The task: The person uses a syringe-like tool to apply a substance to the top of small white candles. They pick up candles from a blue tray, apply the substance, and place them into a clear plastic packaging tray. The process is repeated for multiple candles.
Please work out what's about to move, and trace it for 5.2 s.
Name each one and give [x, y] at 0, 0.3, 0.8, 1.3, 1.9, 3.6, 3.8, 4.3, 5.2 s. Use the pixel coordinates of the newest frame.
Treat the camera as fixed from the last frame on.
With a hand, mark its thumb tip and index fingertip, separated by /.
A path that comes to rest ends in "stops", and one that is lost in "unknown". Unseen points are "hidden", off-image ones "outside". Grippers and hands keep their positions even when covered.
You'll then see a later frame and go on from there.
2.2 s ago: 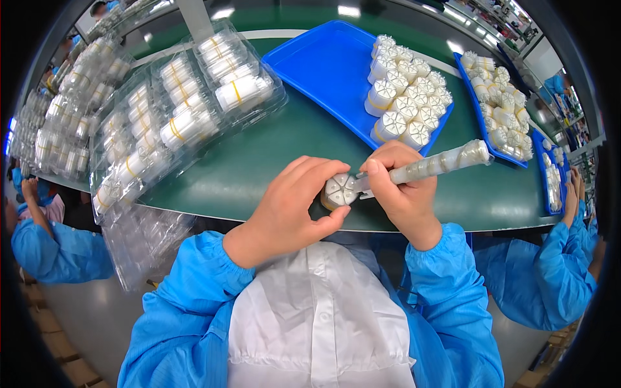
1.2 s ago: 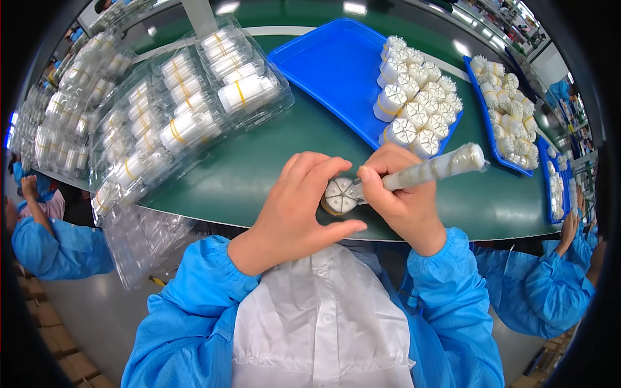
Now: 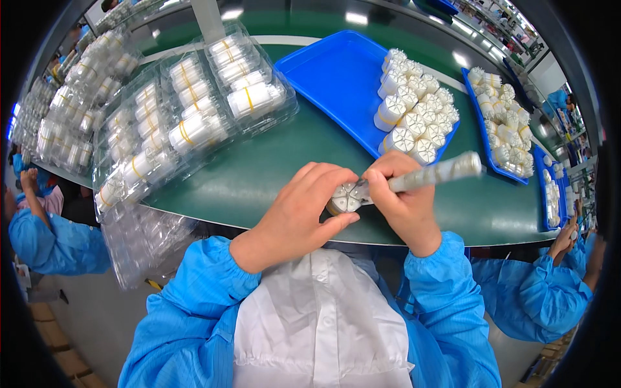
tape-wrapped syringe-like tool: [419, 178] [452, 208] [450, 212] [438, 186] [436, 185] [434, 179] [432, 178] [441, 195] [417, 196]
banded white candle bundle: [344, 199] [277, 158] stops
banded white candle bundle: [396, 143] [396, 143] [397, 139] [343, 199] [346, 196] [349, 201] [350, 201] [345, 213] [272, 122]
left hand: [348, 216]/[353, 177] [284, 169]/[276, 133] [404, 159]/[404, 123] [349, 213]/[356, 177] [347, 212]/[351, 173] [344, 216]/[361, 168] [348, 218]/[364, 173] [350, 228]/[350, 191] [251, 51]/[245, 29]
right hand: [367, 173]/[373, 182] [411, 192]/[410, 199] [413, 194]/[412, 200] [384, 171]/[388, 183] [379, 170]/[383, 182] [382, 170]/[388, 182] [377, 172]/[383, 182] [390, 175]/[391, 183] [370, 184]/[377, 192]

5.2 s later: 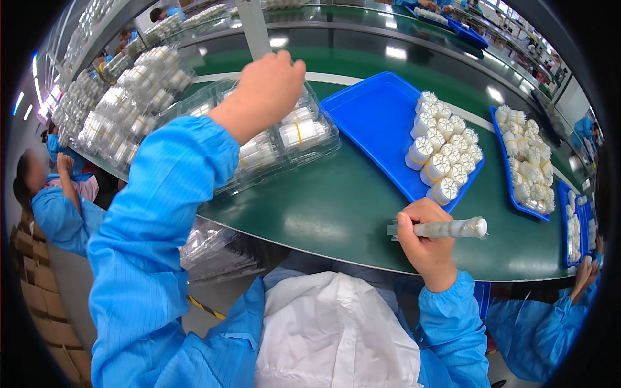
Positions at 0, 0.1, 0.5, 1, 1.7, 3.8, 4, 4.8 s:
tape-wrapped syringe-like tool: [439, 230] [438, 230] [433, 238] [433, 229] [447, 204] [433, 202] [443, 202] [426, 221]
banded white candle bundle: [318, 154] [312, 144] [286, 108] stops
banded white candle bundle: [418, 153] [418, 153] [420, 150] [422, 147] [368, 216] [370, 216] [370, 215] [316, 197]
left hand: [305, 89]/[300, 68] [314, 92]/[309, 74] [427, 173]/[427, 147] [418, 160]/[423, 136] [364, 231]/[377, 198] [367, 227]/[377, 182] [367, 232]/[379, 188] [321, 211]/[317, 176]
right hand: [398, 216]/[403, 224] [396, 217]/[402, 225] [393, 220]/[401, 226] [394, 215]/[401, 221] [401, 195]/[405, 204] [391, 198]/[396, 207] [398, 193]/[401, 203] [386, 208]/[392, 215]

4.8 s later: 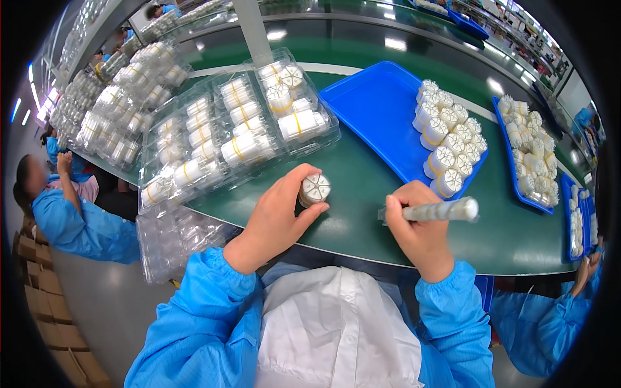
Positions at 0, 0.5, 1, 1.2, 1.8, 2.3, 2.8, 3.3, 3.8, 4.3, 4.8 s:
tape-wrapped syringe-like tool: [429, 212] [458, 249] [487, 230] [491, 230] [439, 188] [441, 187] [443, 188] [448, 191] [452, 188] [463, 199] [446, 204]
banded white candle bundle: [314, 190] [308, 178] [308, 178] [308, 178] [308, 178] [308, 178] [308, 178] [308, 178] [308, 178] [308, 178] [311, 172]
banded white candle bundle: [447, 183] [447, 183] [454, 178] [412, 184] [382, 204] [382, 206] [382, 207] [382, 208] [382, 206] [366, 220] hidden
left hand: [320, 205]/[314, 168] [355, 205]/[359, 179] [452, 190]/[457, 158] [412, 195]/[424, 166] [384, 218]/[391, 186] [383, 219]/[393, 182] [380, 221]/[392, 176] [379, 222]/[391, 177] [380, 221]/[390, 176] [371, 231]/[377, 187] [316, 183]/[311, 153]
right hand: [387, 200]/[393, 207] [419, 225]/[423, 232] [457, 209]/[451, 217] [457, 208]/[452, 217] [400, 184]/[404, 192] [402, 182]/[406, 192] [404, 182]/[407, 193] [406, 183]/[408, 192] [409, 181]/[410, 191] [419, 183]/[421, 194] [406, 193]/[410, 203]

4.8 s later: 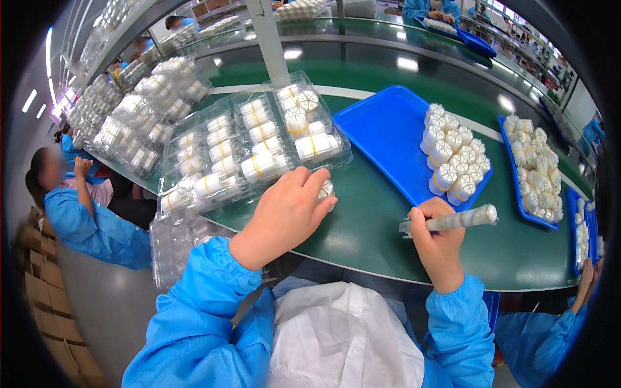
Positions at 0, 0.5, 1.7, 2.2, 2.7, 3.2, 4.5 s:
tape-wrapped syringe-like tool: [448, 222] [437, 229] hidden [420, 235] [417, 235] [399, 230] [422, 189]
banded white candle bundle: [309, 104] [309, 104] [303, 100] hidden hidden hidden [297, 109]
banded white candle bundle: [296, 122] [296, 122] [296, 122] [302, 119] [307, 122] hidden [310, 125]
banded white candle bundle: [324, 191] hidden [299, 81] [292, 83] stops
banded white candle bundle: [442, 178] [442, 178] [442, 178] [442, 178] [442, 178] [442, 178] [366, 215]
left hand: [328, 201]/[325, 173] [286, 70]/[278, 60] [307, 91]/[310, 85] [305, 125]/[302, 105] [316, 122]/[316, 115] [385, 137]/[389, 130] [373, 231]/[376, 191]

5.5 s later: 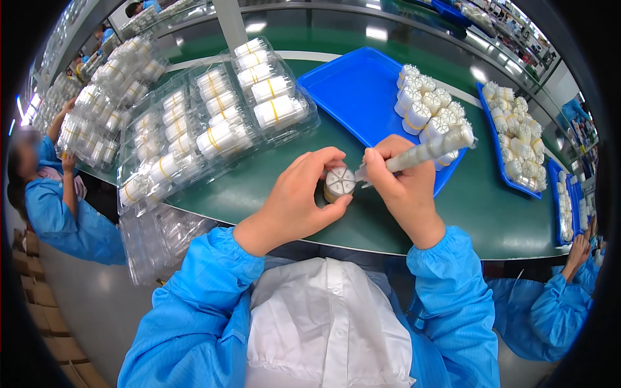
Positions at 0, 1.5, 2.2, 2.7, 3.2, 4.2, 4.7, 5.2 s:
tape-wrapped syringe-like tool: [415, 156] [399, 163] [499, 178] [507, 181] [412, 152] [418, 156] [415, 158] [409, 158]
banded white candle bundle: [339, 184] [340, 182] [294, 152] stops
banded white candle bundle: [444, 156] [444, 156] [448, 150] [417, 154] [344, 184] [346, 187] stops
left hand: [344, 198]/[342, 152] [344, 198]/[345, 150] [444, 170]/[444, 140] [418, 166]/[422, 133] [345, 197]/[350, 164] [349, 198]/[351, 160] [347, 200]/[350, 155] [346, 201]/[349, 153]
right hand: [362, 158]/[368, 165] [358, 163]/[364, 168] [479, 152]/[471, 162] [481, 155]/[471, 165] [367, 153]/[372, 161] [370, 157]/[373, 164] stops

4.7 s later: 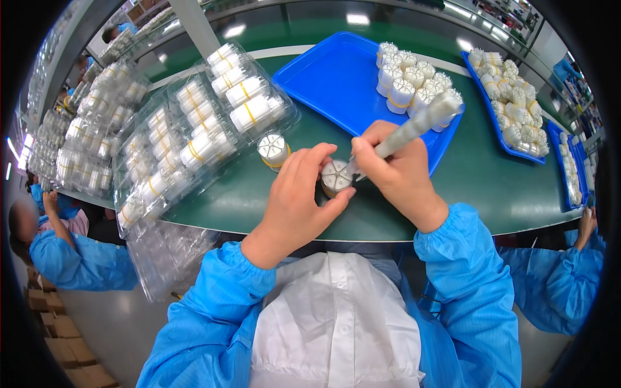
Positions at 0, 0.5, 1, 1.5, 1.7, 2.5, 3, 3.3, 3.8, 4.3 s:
tape-wrapped syringe-like tool: [401, 138] [395, 139] [394, 140] [413, 141] [409, 142] [397, 163] [395, 163] [393, 163] [391, 164] [343, 190]
banded white candle bundle: [274, 151] [274, 151] [274, 151] [274, 151] [277, 146] [227, 115] [203, 101] [198, 103] [188, 107] hidden
banded white candle bundle: [336, 178] [339, 179] [339, 182] [285, 159] [267, 152] [196, 125] [196, 125] [198, 116] [193, 129] hidden
left hand: [338, 192]/[332, 146] [337, 193]/[331, 143] [347, 198]/[341, 152] [283, 167]/[263, 127] [287, 157]/[271, 128] [209, 77]/[195, 74] [206, 105]/[209, 86] [210, 124]/[209, 91] [186, 97]/[187, 84] [302, 76]/[301, 64]
right hand: [353, 145]/[359, 152] [353, 146]/[359, 154] [353, 148]/[358, 154] [362, 140]/[369, 152] [362, 140]/[370, 152] [352, 158]/[364, 164] unknown

